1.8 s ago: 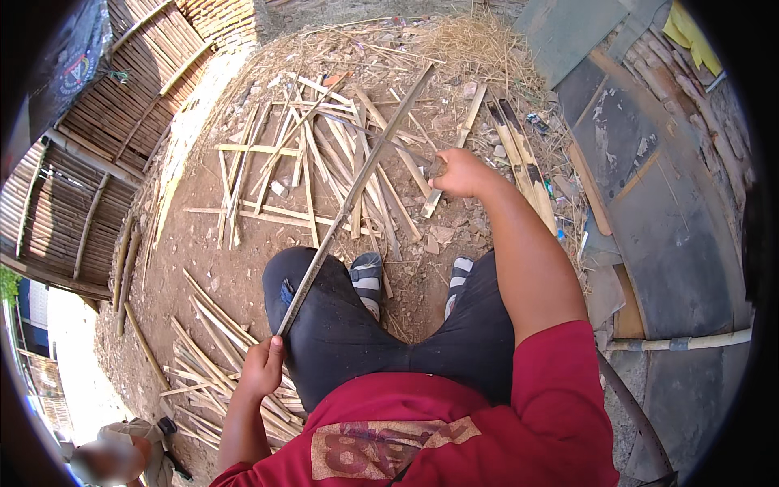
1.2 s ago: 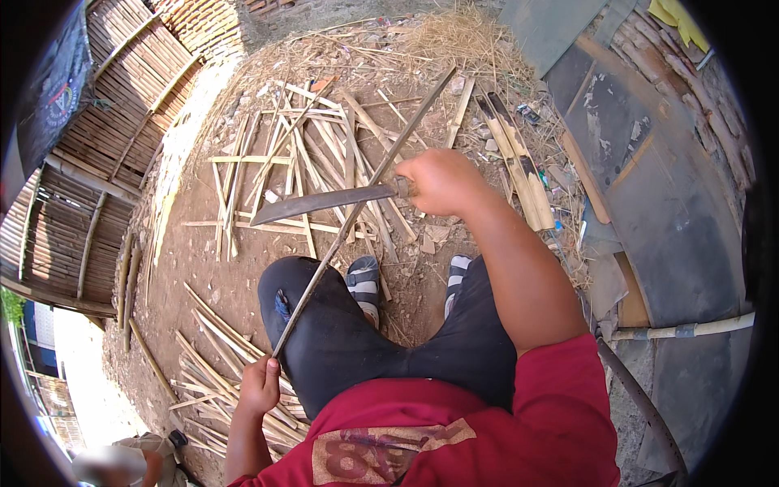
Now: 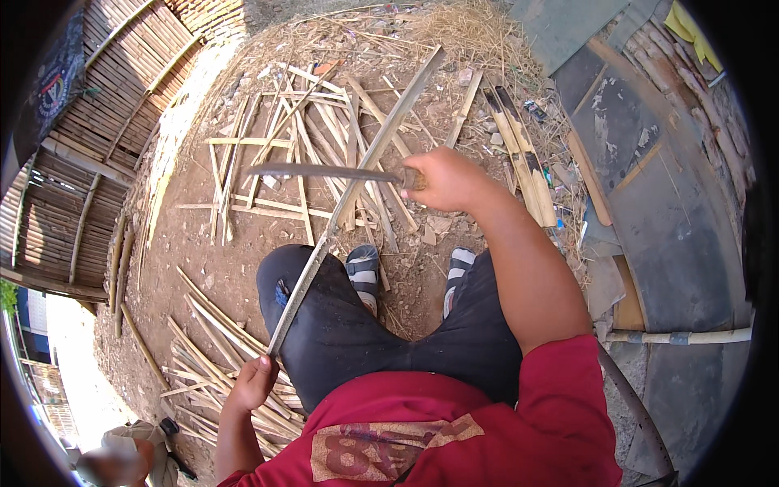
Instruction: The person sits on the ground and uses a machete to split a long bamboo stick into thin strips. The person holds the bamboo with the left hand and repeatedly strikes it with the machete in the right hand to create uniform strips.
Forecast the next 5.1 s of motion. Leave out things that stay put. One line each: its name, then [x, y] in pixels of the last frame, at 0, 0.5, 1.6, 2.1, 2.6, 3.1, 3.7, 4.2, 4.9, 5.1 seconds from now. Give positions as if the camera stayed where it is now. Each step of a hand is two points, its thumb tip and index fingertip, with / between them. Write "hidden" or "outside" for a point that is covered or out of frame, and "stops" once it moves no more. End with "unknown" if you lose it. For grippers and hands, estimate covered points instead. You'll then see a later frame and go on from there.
machete with wooden handle: [343, 173] [329, 223] [348, 147] [333, 174] [373, 114] [362, 110] [333, 202] [376, 97] [320, 227] [388, 82]
long thin bamboo strip: [351, 192] [346, 194] [370, 147] [365, 150] [382, 150] [370, 140] [381, 129] [365, 122] [377, 128] [366, 129]
left hand: [264, 354]/[269, 383] [264, 352]/[275, 379] [311, 289]/[326, 327] [312, 287]/[327, 326] [314, 284]/[317, 315] [308, 284]/[317, 319] [300, 284]/[296, 304] [280, 288]/[273, 304] [284, 293]/[277, 305] [278, 298]/[271, 313]
right hand: [412, 199]/[413, 176] [401, 208]/[398, 182] [425, 172]/[429, 152] [419, 170]/[423, 153] [440, 158]/[440, 141] [434, 159]/[433, 140] [421, 192]/[418, 170] [444, 152]/[453, 137] [404, 205]/[399, 183] [436, 153]/[441, 135]

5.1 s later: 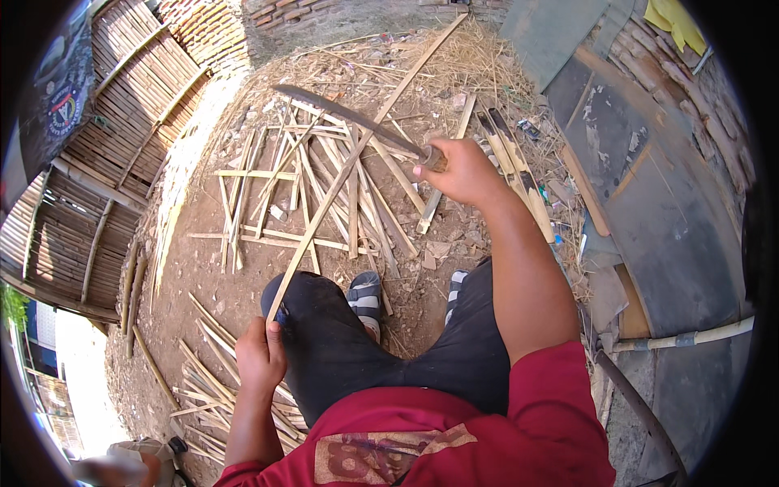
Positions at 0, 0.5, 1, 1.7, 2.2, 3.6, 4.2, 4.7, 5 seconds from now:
machete with wooden handle: [363, 122] [375, 121] [349, 162] [376, 114] [346, 152] [352, 139] [313, 262] [322, 219] [320, 204]
long thin bamboo strip: [348, 166] [344, 192] [356, 203] [335, 203] [348, 216] [352, 197] [343, 190] [351, 189] [352, 185]
left hand: [276, 322]/[271, 336] [259, 349]/[265, 372] [258, 361]/[261, 386] [262, 378]/[277, 410] [274, 384]/[286, 416] [285, 360]/[301, 396] [296, 325]/[307, 364] [292, 333]/[304, 373] [291, 339]/[302, 376]
right hand: [410, 183]/[415, 165] [421, 178]/[431, 160] [419, 192]/[420, 167] [427, 165]/[433, 149] [415, 174]/[421, 159] [411, 185]/[419, 169] [379, 220]/[379, 204] [394, 207]/[396, 194] [395, 204]/[397, 186]

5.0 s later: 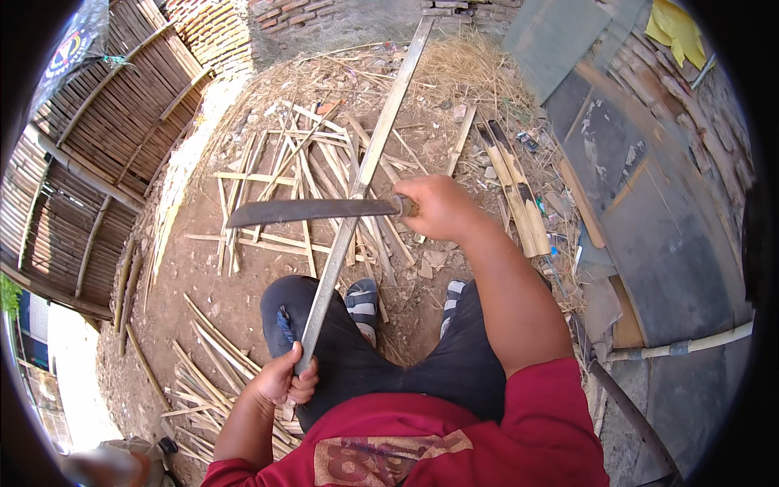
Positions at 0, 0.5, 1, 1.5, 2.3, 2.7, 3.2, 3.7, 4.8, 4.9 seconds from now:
machete with wooden handle: [329, 208] [330, 243] [342, 207] [380, 131] [376, 141] [360, 167] [414, 107] [441, 94] [491, 109] [486, 107]
long thin bamboo strip: [360, 191] [368, 205] [364, 188] [345, 186] [367, 194] [369, 189] [373, 204] [365, 204] [213, 351] [210, 359]
left hand: [293, 341]/[301, 379] [285, 350]/[294, 386] [284, 341]/[295, 378] [274, 343]/[288, 377] [280, 341]/[279, 361] [269, 346]/[271, 370] [262, 353]/[261, 373] [255, 362]/[257, 391] [242, 382]/[258, 390] [244, 388]/[257, 398]
right hand: [402, 212]/[405, 194] [410, 215]/[407, 201] [421, 207]/[419, 189] [434, 180]/[438, 167] [435, 187]/[436, 168] [429, 193]/[429, 173] [450, 167]/[457, 149] [463, 161]/[471, 142] [479, 155]/[489, 158] [475, 156]/[486, 158]

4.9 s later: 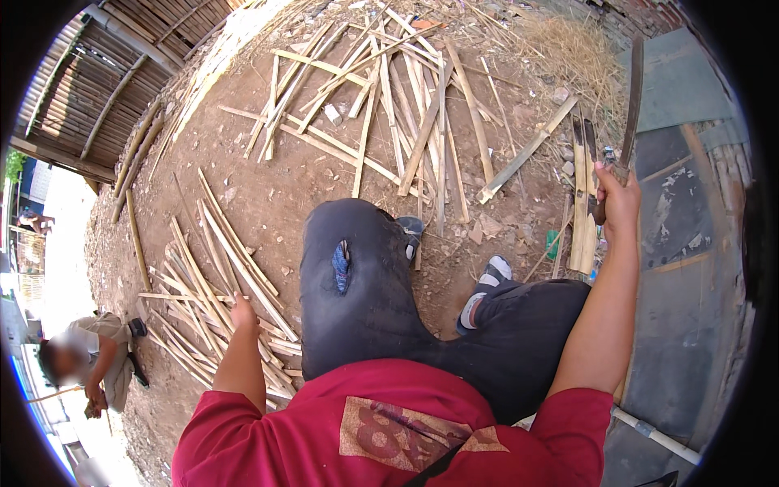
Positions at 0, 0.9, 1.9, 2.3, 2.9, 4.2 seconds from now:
machete with wooden handle: [632, 128] [632, 124] [621, 119] [624, 134] [638, 160] [606, 91]
narrow pale bamboo strip: [365, 131] [365, 131] [368, 117] [381, 124] stops
wide bamboo strip: [425, 130] [425, 130] [425, 130] [428, 126] [427, 118] [488, 132]
left hand: [238, 290]/[248, 304] [370, 206]/[362, 203] [368, 205]/[360, 205] [414, 206]/[408, 195] [408, 181]/[398, 173] [298, 292]/[332, 311]
right hand: [599, 164]/[605, 171] [597, 161]/[604, 168] [588, 166]/[595, 175] [587, 180]/[595, 190] [603, 202]/[609, 211] [531, 124]/[542, 136]

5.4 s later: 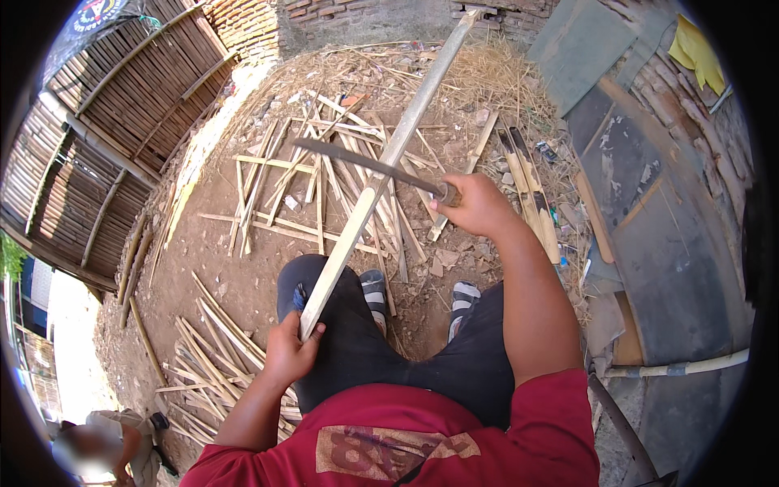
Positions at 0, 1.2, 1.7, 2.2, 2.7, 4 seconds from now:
machete with wooden handle: [375, 166] [342, 258] [358, 212] [390, 175] [375, 183] [422, 145]
wide bamboo strip: [377, 183] [386, 201] [391, 202] [372, 232] [361, 231] [375, 232]
left hand: [321, 327]/[304, 330] [326, 327]/[305, 329] [320, 336]/[300, 337] [312, 367]/[297, 366] stops
right hand: [432, 213]/[435, 189] [412, 244]/[409, 221] [426, 222]/[431, 200] [432, 225]/[435, 200] [423, 229]/[427, 202] [447, 200]/[453, 185]

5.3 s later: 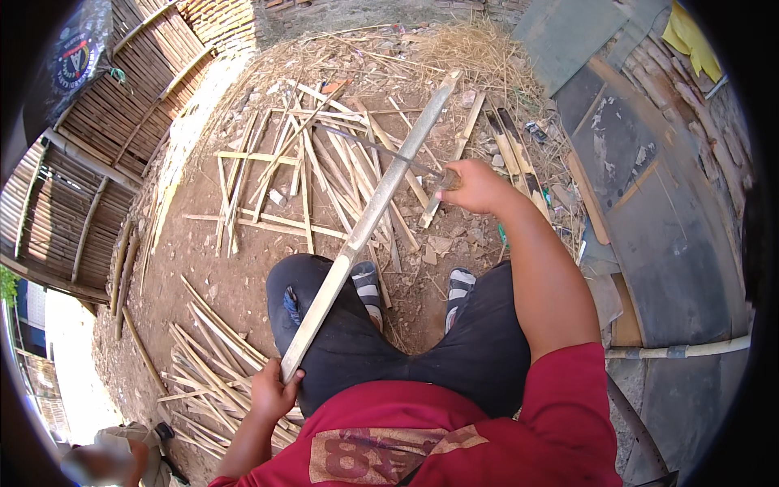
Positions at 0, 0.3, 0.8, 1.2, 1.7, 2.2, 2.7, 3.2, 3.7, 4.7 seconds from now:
machete with wooden handle: [392, 153] [426, 122] [409, 140] [393, 156] [392, 158] [381, 173] [368, 190] [361, 213] [353, 221] [388, 153]
wide bamboo strip: [365, 226] [367, 229] [365, 230] [364, 233] [367, 228] [361, 233] [367, 230] [368, 233] [371, 237] [351, 216]
left hand: [303, 373]/[284, 375] [302, 372]/[284, 370] [303, 373]/[283, 371] [303, 371]/[282, 370] [302, 375]/[283, 374] [298, 381]/[288, 375] [293, 375]/[290, 383] [297, 382]/[291, 382] [296, 383]/[291, 392] [296, 355]/[289, 368]
right hand: [429, 205]/[432, 179] [450, 183]/[459, 172] [445, 191]/[452, 164] [445, 202]/[450, 176] [442, 208]/[450, 175] [439, 211]/[445, 178] [432, 227]/[430, 193] [428, 234]/[429, 200] [418, 237]/[422, 202] [426, 202]/[429, 183]

